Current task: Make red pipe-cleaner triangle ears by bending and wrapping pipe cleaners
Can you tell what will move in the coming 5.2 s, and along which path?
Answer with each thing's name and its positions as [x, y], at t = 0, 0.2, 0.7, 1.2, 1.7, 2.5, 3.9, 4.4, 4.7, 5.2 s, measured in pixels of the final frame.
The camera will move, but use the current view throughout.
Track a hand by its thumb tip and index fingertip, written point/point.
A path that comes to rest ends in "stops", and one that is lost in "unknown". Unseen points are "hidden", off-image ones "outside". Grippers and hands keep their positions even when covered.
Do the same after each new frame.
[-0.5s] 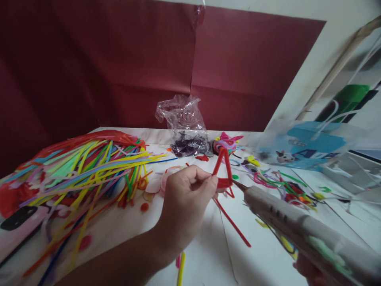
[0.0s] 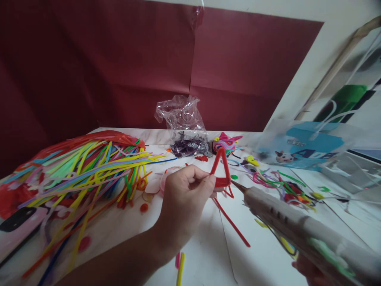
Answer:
red pipe-cleaner triangle with wrapped base: [221, 171] [211, 164] [208, 156] [219, 169] [228, 181] [238, 187] [238, 195] [242, 200] [241, 199] [238, 197]
long red pipe cleaner: [230, 220] [230, 220] [230, 220] [229, 221] [370, 91] [158, 153] [188, 167] [192, 170] [174, 167] [180, 178]
left hand: [214, 174]/[216, 183] [208, 166]/[207, 175] [205, 159]/[202, 167] [215, 170]/[213, 178] [225, 180]/[221, 187] [235, 187]/[235, 195] [238, 197]/[238, 202] [242, 196]/[244, 208] [239, 200]/[240, 209] [239, 196]/[237, 204]

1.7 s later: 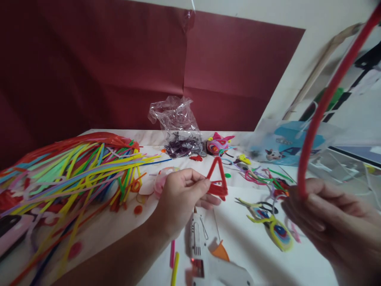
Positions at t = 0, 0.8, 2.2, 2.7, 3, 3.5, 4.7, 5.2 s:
red pipe-cleaner triangle with wrapped base: [217, 180] [226, 185] [227, 193] [230, 198] [229, 197] [227, 195] [227, 195] [231, 195]
long red pipe cleaner: [326, 97] [142, 155] [170, 168] [172, 170] [155, 168] [162, 178] [157, 181] [165, 185]
left hand: [214, 179]/[210, 186] [223, 185]/[224, 193] [227, 195]/[227, 200] [229, 193]/[231, 205] [227, 197]/[229, 206] [228, 194]/[226, 202] [227, 196]/[224, 202] [226, 197]/[226, 203]
right hand: [301, 191]/[299, 202] [253, 191]/[256, 204] [243, 200]/[240, 204] [235, 206]/[240, 215] [235, 204]/[240, 212] [236, 203]/[239, 209] [237, 199]/[237, 211] [238, 201]/[240, 212]

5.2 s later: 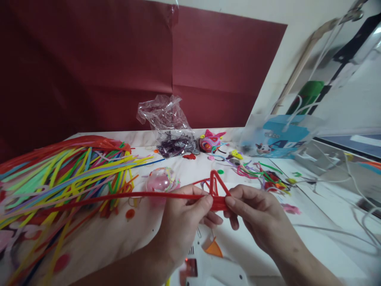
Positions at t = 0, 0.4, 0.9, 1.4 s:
long red pipe cleaner: [128, 195] [122, 194] [137, 196] [133, 192]
right hand: [225, 199]/[227, 210] [236, 186]/[229, 201] [224, 200]/[226, 209] [219, 202]/[220, 213]

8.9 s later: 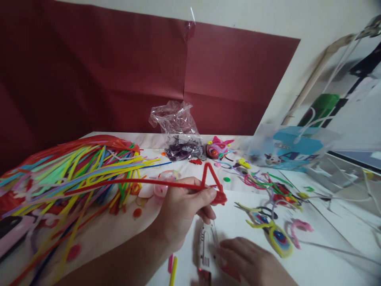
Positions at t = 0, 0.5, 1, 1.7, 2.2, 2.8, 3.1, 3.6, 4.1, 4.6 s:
red pipe-cleaner triangle with wrapped base: [212, 186] [220, 193] [220, 195] [221, 196] [221, 197] [226, 199] [231, 197] [232, 197] [233, 199] [235, 199]
long red pipe cleaner: [143, 180] [138, 195] [139, 203] [141, 208] [140, 211] [140, 212] [150, 204] [157, 195] [160, 200] [166, 196]
left hand: [218, 189]/[215, 198] [227, 198]/[223, 208] [228, 202]/[226, 213] [231, 202]/[230, 215] [229, 204]/[229, 215] [227, 200]/[226, 212] [220, 195]/[222, 205] [224, 198]/[223, 205] [225, 199]/[227, 207] [224, 199]/[227, 209]
right hand: [223, 270]/[214, 248] [226, 209]/[226, 212] [226, 208]/[229, 213] [230, 208]/[233, 210] [231, 205]/[231, 211] [237, 205]/[236, 208] [240, 204]/[239, 205] [241, 202]/[240, 205] stops

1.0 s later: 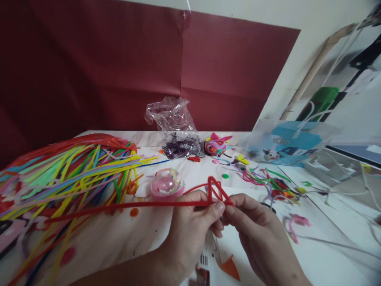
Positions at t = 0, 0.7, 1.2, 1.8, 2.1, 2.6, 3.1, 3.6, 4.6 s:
red pipe-cleaner triangle with wrapped base: [217, 195] [218, 195] [218, 197] [223, 198] [228, 196] [229, 196] [230, 198] [232, 198] [231, 201]
long red pipe cleaner: [131, 205] [133, 211] [133, 214] [133, 214] [143, 206] [151, 196] [154, 201] [161, 196] [168, 194]
left hand: [225, 201]/[223, 213] [229, 201]/[227, 215] [226, 204]/[226, 214] [224, 199]/[223, 211] [217, 194]/[219, 204] [221, 197]/[221, 204] [222, 198]/[225, 207] [221, 198]/[225, 209] [233, 209]/[231, 217]
right hand: [223, 207]/[226, 213] [227, 207]/[231, 209] [228, 205]/[228, 210] [234, 205]/[234, 207] [238, 203]/[237, 203] [239, 201]/[238, 204] [239, 202]/[237, 204] [241, 201]/[240, 204] [238, 200]/[236, 210]

